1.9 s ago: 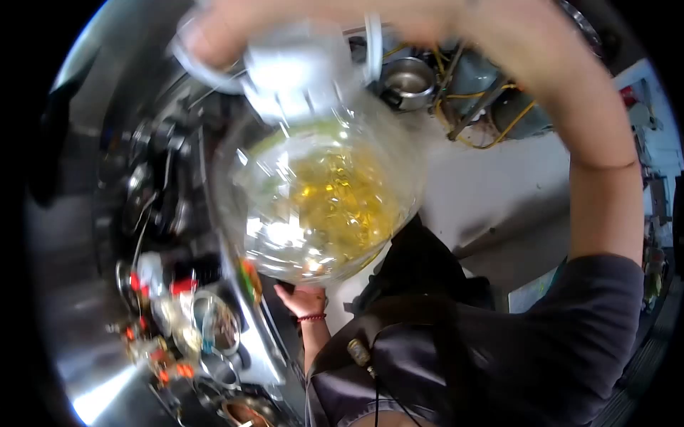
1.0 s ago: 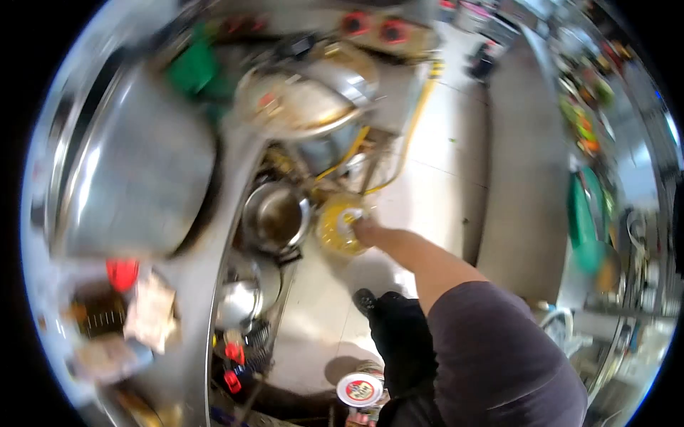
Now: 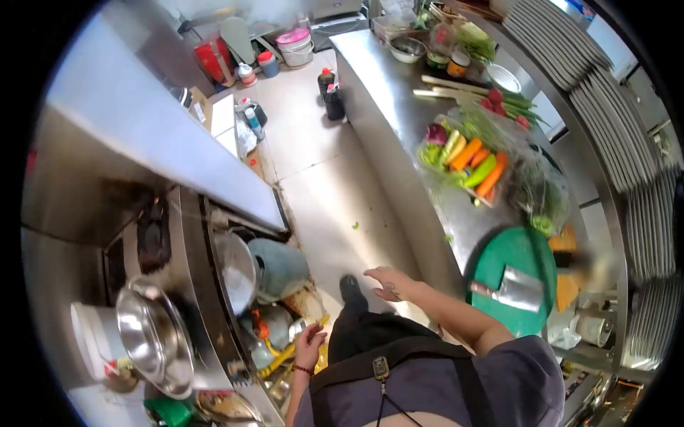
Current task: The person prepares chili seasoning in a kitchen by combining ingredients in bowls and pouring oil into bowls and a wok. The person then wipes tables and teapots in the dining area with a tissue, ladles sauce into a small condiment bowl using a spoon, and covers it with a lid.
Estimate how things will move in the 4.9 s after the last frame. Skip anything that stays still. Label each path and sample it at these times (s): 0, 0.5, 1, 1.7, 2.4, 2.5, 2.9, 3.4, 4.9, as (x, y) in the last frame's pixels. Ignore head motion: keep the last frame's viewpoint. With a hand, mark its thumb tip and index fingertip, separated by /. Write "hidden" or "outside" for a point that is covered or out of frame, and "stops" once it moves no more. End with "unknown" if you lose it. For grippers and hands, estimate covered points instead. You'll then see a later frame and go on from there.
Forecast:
pale door curtain panel: hidden hidden hidden (132, 38) (113, 55) (107, 64) hidden hidden hidden
pale door curtain panel: hidden hidden hidden (152, 25) (129, 31) (130, 31) hidden hidden hidden
left hand: (320, 335)/(318, 324) (270, 127)/(275, 116) (240, 89)/(239, 91) (176, 47)/(182, 43) (131, 50)/(121, 57) (120, 59)/(110, 67) (110, 106)/(104, 114) (98, 119)/(95, 122) (88, 127)/(90, 129)
right hand: (377, 291)/(368, 274) (355, 132)/(353, 117) (297, 47)/(295, 42) (241, 23)/(242, 22) (137, 43)/(133, 41) (132, 43)/(130, 38) (124, 71)/(122, 67) (111, 95)/(109, 93) (89, 122)/(89, 122)

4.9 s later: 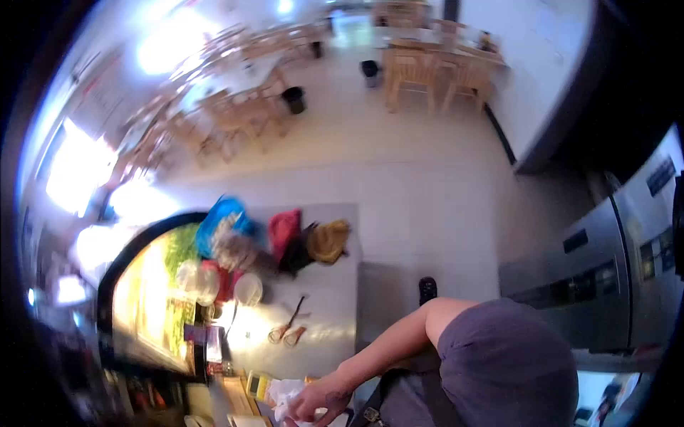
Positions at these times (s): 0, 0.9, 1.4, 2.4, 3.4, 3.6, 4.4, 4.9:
white tissue: (286, 404) (410, 91) (368, 64) (290, 52) (282, 55) (285, 56) (325, 44) (385, 36)
left hand: (281, 398)/(285, 387) (403, 94)/(405, 95) (366, 62)/(368, 66) (256, 61)/(253, 60) (248, 64)/(247, 64) (248, 69)/(248, 69) (319, 43)/(323, 48) (385, 38)/(387, 39)
right hand: (324, 425)/(315, 420) (408, 85)/(405, 84) (364, 58)/(362, 62) (287, 52)/(285, 54) (280, 55)/(280, 57) (284, 55)/(285, 57) (327, 42)/(330, 41) (381, 36)/(385, 31)

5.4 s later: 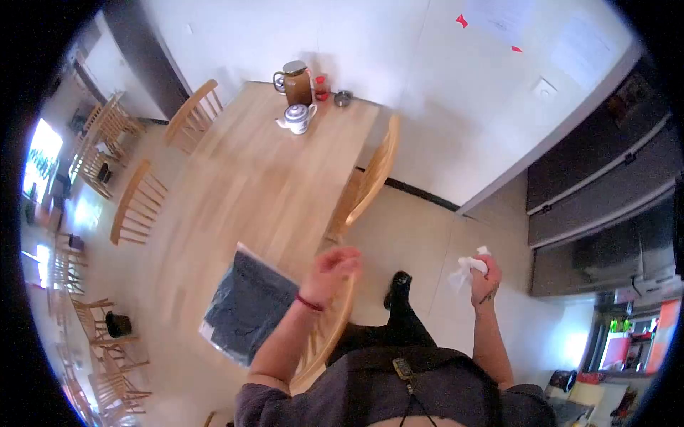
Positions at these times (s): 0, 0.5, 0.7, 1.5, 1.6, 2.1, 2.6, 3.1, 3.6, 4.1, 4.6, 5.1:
white tissue: (467, 270) (436, 141) (398, 94) (344, 70) (338, 68) (311, 59) (311, 60) (309, 57) (304, 53) (475, 202) (571, 308) (601, 351)
blue and white ceramic lid: hidden hidden hidden (280, 67) (280, 67) (275, 63) (282, 74) (253, 83) (290, 114) (527, 218) (602, 307) (613, 357)
blue and white condiment bowl: (284, 85) (284, 85) (284, 85) (284, 85) (284, 85) (284, 85) (285, 85) (256, 94) (295, 140) (503, 226) (587, 306) (599, 353)
left hand: (350, 263)/(355, 254) (321, 167)/(319, 166) (296, 138)/(287, 137) (277, 119)/(270, 118) (271, 90)/(265, 87) (274, 70)/(275, 68) (286, 82)/(284, 78) (263, 98)/(251, 87) (313, 139)/(276, 127) (508, 211)/(502, 244) (598, 295)/(589, 316) (604, 348)/(598, 354)
right hand: (471, 266)/(472, 256) (426, 123)/(424, 122) (387, 82)/(382, 78) (310, 71)/(289, 67) (310, 71)/(288, 67) (302, 73)/(284, 69) (304, 74)/(283, 70) (298, 72)/(278, 68) (307, 64)/(283, 57) (485, 229)/(483, 244) (589, 323)/(581, 327) (604, 356)/(604, 357)

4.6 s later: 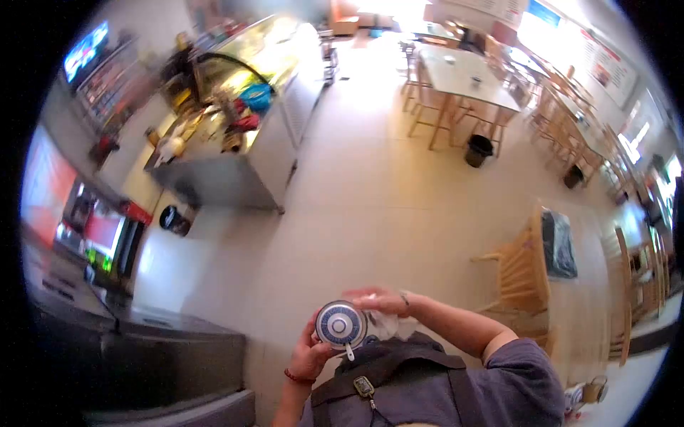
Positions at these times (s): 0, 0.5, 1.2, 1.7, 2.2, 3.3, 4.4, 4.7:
white tissue: (387, 322) (240, 255) (157, 200) (127, 210) hidden (165, 123) (225, 62) (225, 62)
blue and white ceramic lid: (339, 323) (199, 224) (126, 184) hidden hidden hidden hidden hidden
blue and white condiment bowl: (341, 327) (213, 241) (128, 212) (106, 196) (101, 190) (141, 115) (194, 65) (198, 61)
left hand: (334, 344)/(325, 311) (213, 248)/(215, 242) (124, 219)/(128, 217) (101, 200)/(106, 200) (97, 194)/(101, 192) (136, 117)/(141, 116) (190, 65)/(193, 66) (194, 61)/(196, 63)
right hand: (357, 301)/(348, 295) (216, 235)/(210, 232) (133, 183)/(132, 187) (114, 197)/(113, 200) (107, 192)/(107, 196) (159, 110)/(159, 111) (224, 51)/(227, 47) (240, 42)/(241, 41)

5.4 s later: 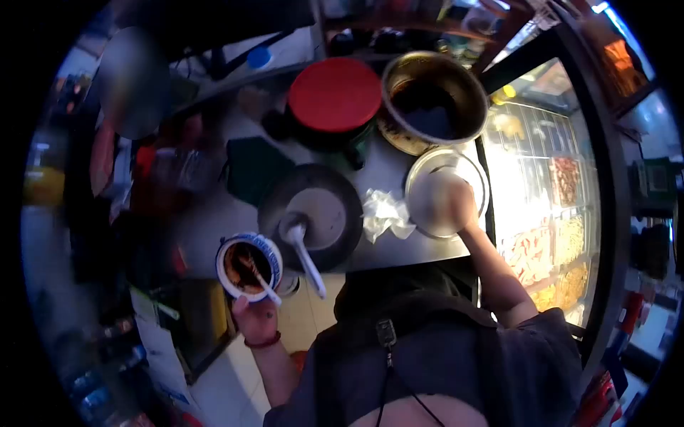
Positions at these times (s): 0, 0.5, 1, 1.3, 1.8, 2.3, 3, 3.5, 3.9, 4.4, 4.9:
blue and white condiment bowl: (248, 266) (239, 269) (368, 233) (419, 202) (426, 174) (428, 169) (428, 165) (422, 167) stops
metal ladle: (302, 248) (307, 230) (460, 97) (431, 96) (432, 117) (442, 125) (456, 117) (447, 171) (462, 166) (464, 152) (440, 99)
left hand: (241, 300)/(239, 266) (233, 301)/(232, 268) (343, 255)/(356, 228) (402, 215)/(408, 198) (413, 184)/(416, 174) (415, 179)/(418, 172) (414, 174)/(417, 170) (409, 178)/(412, 172) (407, 178)/(411, 168) stops
right hand: (439, 201)/(437, 184) (329, 264)/(313, 258) (485, 111)/(482, 100) (452, 102)/(445, 93) (457, 117)/(451, 112) (476, 120)/(469, 117) (508, 120)/(499, 117) (483, 206)/(478, 198) (504, 190)/(500, 181) (521, 160)/(512, 154) (462, 102)/(455, 94)

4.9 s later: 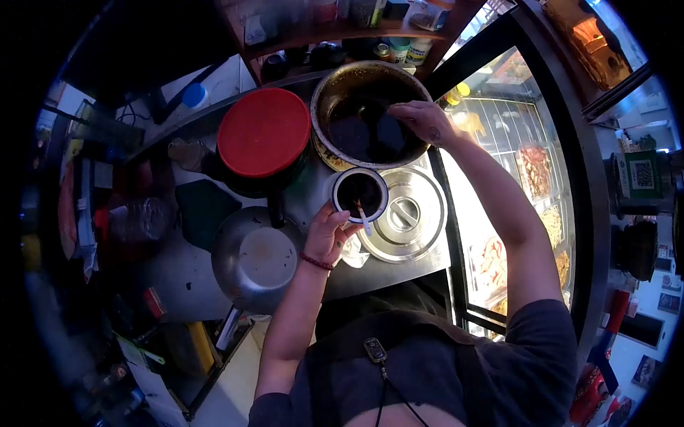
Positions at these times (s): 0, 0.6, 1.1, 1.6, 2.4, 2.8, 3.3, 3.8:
metal ladle: (381, 113) (396, 132) (377, 136) (379, 142) (386, 205) (393, 199) (395, 109) (352, 113)
right hand: (402, 116)/(393, 107) (418, 132)/(411, 128) (406, 115)/(399, 115) (416, 147)/(408, 141) (428, 242)/(421, 237) (442, 230)/(434, 224) (422, 112)/(419, 105) (369, 118)/(364, 112)

